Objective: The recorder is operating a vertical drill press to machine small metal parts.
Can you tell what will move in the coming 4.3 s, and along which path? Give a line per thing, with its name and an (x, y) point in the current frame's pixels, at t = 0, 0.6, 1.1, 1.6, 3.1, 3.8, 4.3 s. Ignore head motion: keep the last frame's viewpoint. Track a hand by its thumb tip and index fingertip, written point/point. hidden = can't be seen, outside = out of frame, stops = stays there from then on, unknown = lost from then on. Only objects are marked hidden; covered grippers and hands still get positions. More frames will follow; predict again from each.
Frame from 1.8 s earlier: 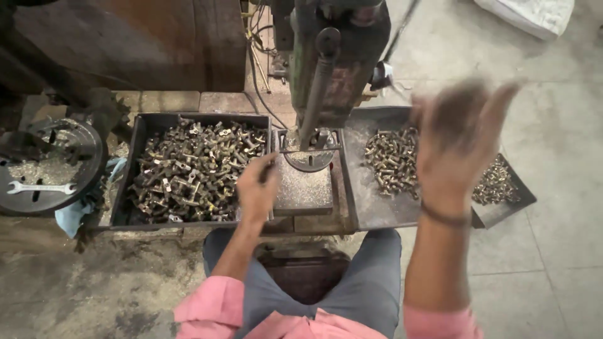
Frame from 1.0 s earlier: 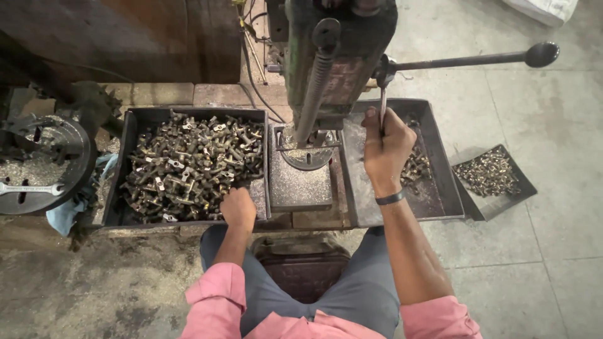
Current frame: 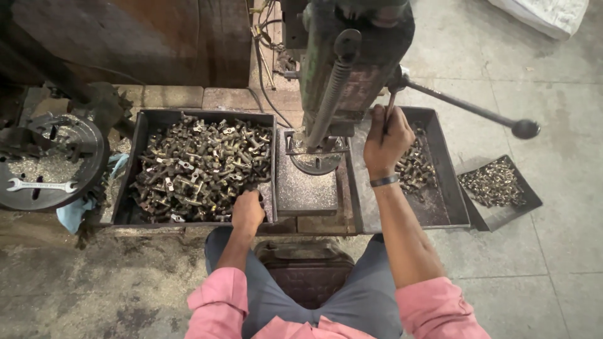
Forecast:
small brass T-shaped part: hidden (250, 189) (280, 173) (314, 138) (319, 145) stops
small brass T-shaped part: hidden hidden hidden hidden hidden (247, 193) (276, 173)
left hand: (257, 206)/(258, 199) (252, 202)/(255, 189) (283, 179)/(276, 160) (322, 156)/(320, 133) (252, 200)/(253, 195) (251, 196)/(249, 188) (278, 178)/(276, 161)
right hand: (381, 104)/(378, 117) (374, 143)/(367, 151) (328, 145)/(322, 150) (436, 81)/(422, 78) (381, 103)/(375, 115) (369, 111)/(361, 116) (326, 144)/(319, 147)

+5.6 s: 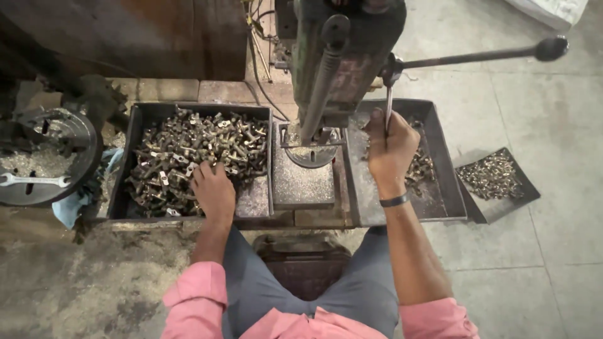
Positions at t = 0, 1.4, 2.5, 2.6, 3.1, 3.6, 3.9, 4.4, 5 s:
small brass T-shaped part: (316, 137) (316, 137) (349, 168) (374, 143) hidden hidden hidden hidden hidden
small brass T-shaped part: hidden (260, 188) (310, 146) (316, 136) (319, 142) stops
left hand: (222, 177)/(218, 167) (261, 191)/(256, 185) (305, 161)/(302, 138) (318, 150)/(318, 130) (287, 167)/(282, 147) (244, 194)/(244, 190) (246, 192)/(248, 186) (246, 197)/(249, 192) (236, 182)/(239, 170)
right hand: (378, 112)/(374, 130) (378, 89)/(376, 98) (361, 145)/(351, 144) (396, 138)/(376, 139) (496, 106)/(483, 92) (379, 116)/(376, 134) (379, 113)/(376, 126) (379, 104)/(374, 109) (369, 125)/(363, 133)

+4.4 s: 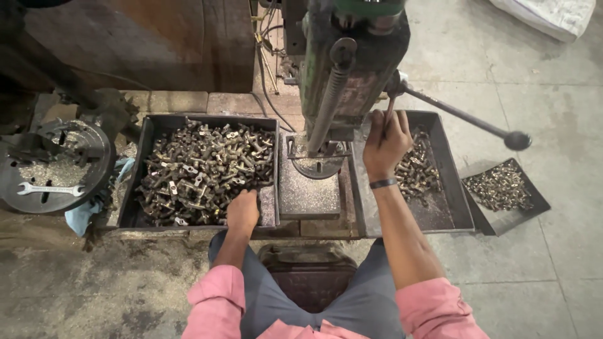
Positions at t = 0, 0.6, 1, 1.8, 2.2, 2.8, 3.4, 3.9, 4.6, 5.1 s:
small brass T-shaped part: hidden (244, 189) (285, 161) (324, 147) (324, 147) (324, 147) (324, 147) (324, 147) hidden hidden
small brass T-shaped part: hidden hidden hidden hidden hidden hidden hidden (264, 201) (321, 148) (323, 148)
left hand: (250, 202)/(253, 198) (240, 188)/(243, 176) (288, 170)/(283, 149) (304, 167)/(303, 147) (260, 169)/(255, 158) (267, 167)/(271, 157) (261, 215)/(260, 194) (265, 209)/(262, 202) (326, 158)/(324, 151) (264, 193)/(258, 181)
right hand: (380, 110)/(376, 116) (371, 131)/(365, 139) (325, 143)/(319, 146) (523, 38)/(512, 13) (382, 112)/(378, 124) (383, 106)/(376, 116) (382, 96)/(379, 107) (347, 159)/(340, 162) (432, 92)/(413, 93) (457, 38)/(453, 4)

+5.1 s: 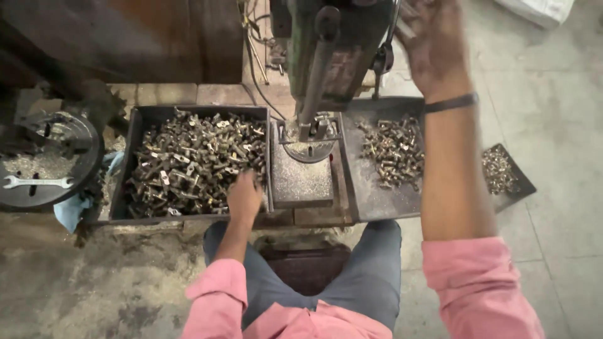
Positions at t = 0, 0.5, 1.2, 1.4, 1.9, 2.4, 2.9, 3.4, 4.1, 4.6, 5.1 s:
three-spoke drill press feed handle: (383, 59) (387, 70) (391, 67) (391, 67) (392, 69) (392, 76) (387, 69) (387, 69) (389, 73) stops
small brass T-shaped part: (313, 130) (313, 130) (313, 130) (313, 130) (313, 130) (313, 130) (314, 140) (378, 139) hidden hidden hidden
small brass T-shaped part: hidden hidden hidden hidden hidden (256, 184) (247, 178) (309, 131) (318, 137) stops
left hand: (259, 184)/(253, 172) (256, 193)/(258, 178) (254, 192)/(254, 186) (253, 193)/(254, 186) (260, 191)/(253, 186) (266, 191)/(259, 186) (256, 179)/(252, 174) (320, 142)/(317, 134) (262, 187)/(260, 172) (258, 192)/(258, 187) (258, 200)/(257, 195)
right hand: (446, 22)/outside (373, 111)/(388, 107) (377, 97)/(372, 116) (376, 96)/(371, 112) (377, 92)/(371, 104) (371, 79)/(369, 86) (320, 136)/(313, 143) (405, 117)/(386, 123) (377, 112)/(372, 131) (376, 105)/(374, 122) (376, 99)/(369, 102)

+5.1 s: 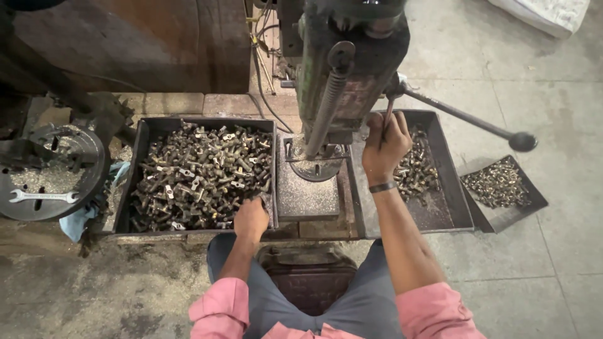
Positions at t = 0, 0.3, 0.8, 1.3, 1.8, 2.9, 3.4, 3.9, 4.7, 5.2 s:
three-spoke drill press feed handle: (396, 86) (398, 86) (391, 80) (391, 80) hidden (395, 81) (399, 84) (388, 80) (388, 80) (391, 72)
small brass T-shaped part: (321, 152) (321, 152) (321, 152) (344, 160) hidden hidden hidden hidden hidden hidden
small brass T-shaped part: hidden (259, 194) (250, 191) (311, 153) (320, 148) (320, 148) (320, 148) (320, 148) hidden hidden
small brass T-shaped part: hidden hidden hidden hidden hidden hidden (262, 197) (241, 192) (312, 145) (320, 145)
left hand: (260, 209)/(259, 204) (262, 207)/(257, 198) (257, 196)/(251, 185) (310, 168)/(305, 145) (306, 166)/(305, 148) (266, 195)/(260, 188) (262, 213)/(260, 205) (250, 193)/(246, 185) (316, 154)/(317, 135) (271, 181)/(263, 169)
right hand: (379, 113)/(372, 116) (378, 101)/(372, 98) (353, 165)/(345, 167) (350, 151)/(343, 152) unknown

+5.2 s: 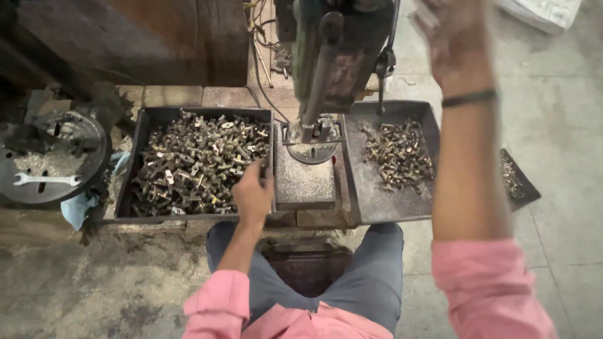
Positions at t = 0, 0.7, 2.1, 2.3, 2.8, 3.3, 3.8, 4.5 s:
small brass T-shaped part: (318, 132) (318, 132) (318, 132) (318, 138) (339, 153) hidden hidden hidden
small brass T-shaped part: hidden hidden (258, 181) (279, 170) (309, 137) (321, 130) stops
left hand: (270, 171)/(262, 160) (255, 188)/(256, 182) (256, 184)/(255, 170) (279, 175)/(277, 160) (313, 156)/(309, 133) (304, 149)/(303, 131) (264, 158)/(268, 144) (264, 189)/(267, 185)
right hand: outside (375, 98)/(372, 114) (372, 142)/(366, 142) (324, 145)/(318, 151) (339, 145)/(333, 142) (495, 25)/(453, 36) (377, 105)/(373, 120) (378, 96)/(376, 109)

